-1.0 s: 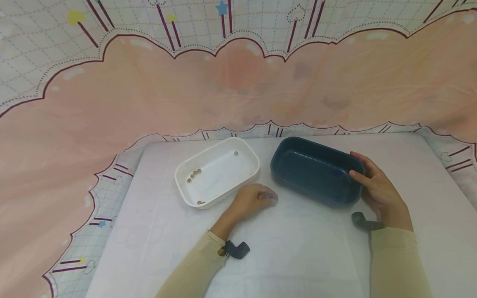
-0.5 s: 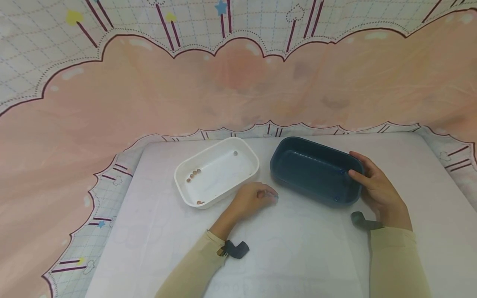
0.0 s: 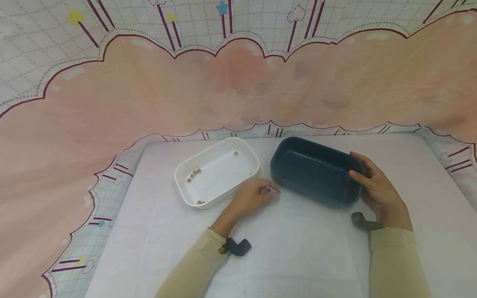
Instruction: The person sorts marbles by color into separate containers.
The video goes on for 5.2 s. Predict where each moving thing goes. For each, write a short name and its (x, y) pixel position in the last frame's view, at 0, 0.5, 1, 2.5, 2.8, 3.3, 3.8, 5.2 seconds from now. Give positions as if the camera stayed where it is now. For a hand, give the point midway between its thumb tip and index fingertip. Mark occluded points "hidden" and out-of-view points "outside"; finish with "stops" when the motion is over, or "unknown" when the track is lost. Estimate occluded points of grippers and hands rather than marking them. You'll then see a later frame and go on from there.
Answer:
blue glass marble: (278, 192) (284, 187) (287, 180) (289, 165) hidden hidden hidden hidden
left hand: (273, 192) (278, 186) (282, 180) (284, 165) (284, 165) (284, 164) (283, 163) (277, 176)

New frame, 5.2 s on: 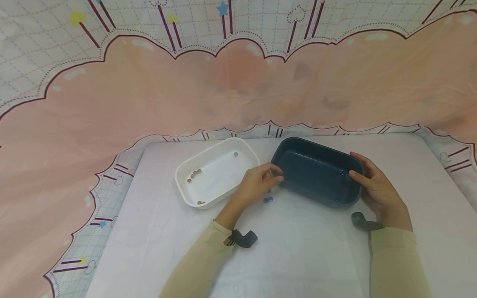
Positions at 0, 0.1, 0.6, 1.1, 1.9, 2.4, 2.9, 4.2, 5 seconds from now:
left hand: (277, 175) (276, 177) (274, 186) (270, 193) (267, 197) (267, 198) (266, 199) (266, 196) (271, 191)

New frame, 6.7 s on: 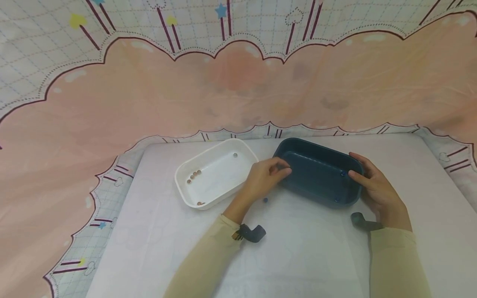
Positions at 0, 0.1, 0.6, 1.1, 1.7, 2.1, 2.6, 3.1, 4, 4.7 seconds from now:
left hand: (285, 169) (285, 168) (287, 167) (286, 169) (286, 167) (287, 166) (282, 168) (277, 176) (271, 189) (266, 192)

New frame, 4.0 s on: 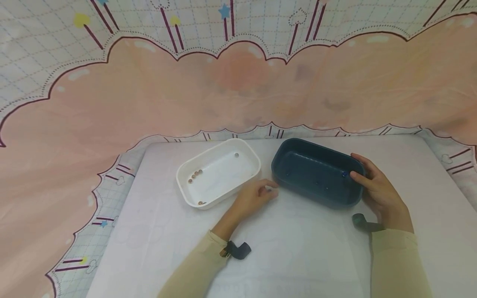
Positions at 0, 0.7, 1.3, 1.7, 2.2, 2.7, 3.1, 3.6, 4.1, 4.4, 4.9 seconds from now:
blue glass marble: (269, 192) (269, 192) (269, 192) (269, 192) (269, 194) hidden hidden hidden (273, 190) (276, 185) (283, 177)
left hand: (272, 190) (267, 192) (266, 192) (265, 193) (264, 194) (265, 194) (265, 194) (266, 194) (268, 188) (271, 185) (277, 176)

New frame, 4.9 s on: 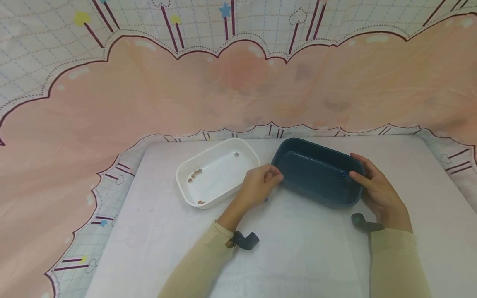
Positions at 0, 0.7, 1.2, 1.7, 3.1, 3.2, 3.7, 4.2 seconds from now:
blue glass marble: (282, 176) (292, 164) (293, 161) hidden hidden hidden hidden hidden
left hand: (277, 176) (286, 164) (288, 161) (288, 160) (272, 178) (272, 180) (267, 190) (263, 195)

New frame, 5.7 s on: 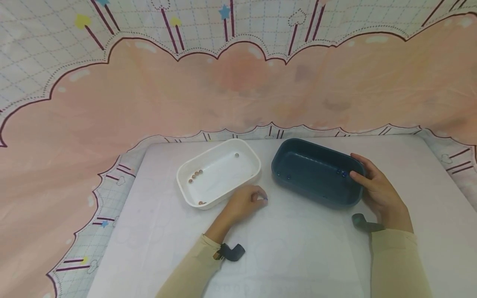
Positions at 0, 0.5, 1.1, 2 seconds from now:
blue glass marble: (265, 199) (268, 198) (274, 191) (284, 176)
left hand: (262, 198) (264, 196) (269, 190) (277, 176)

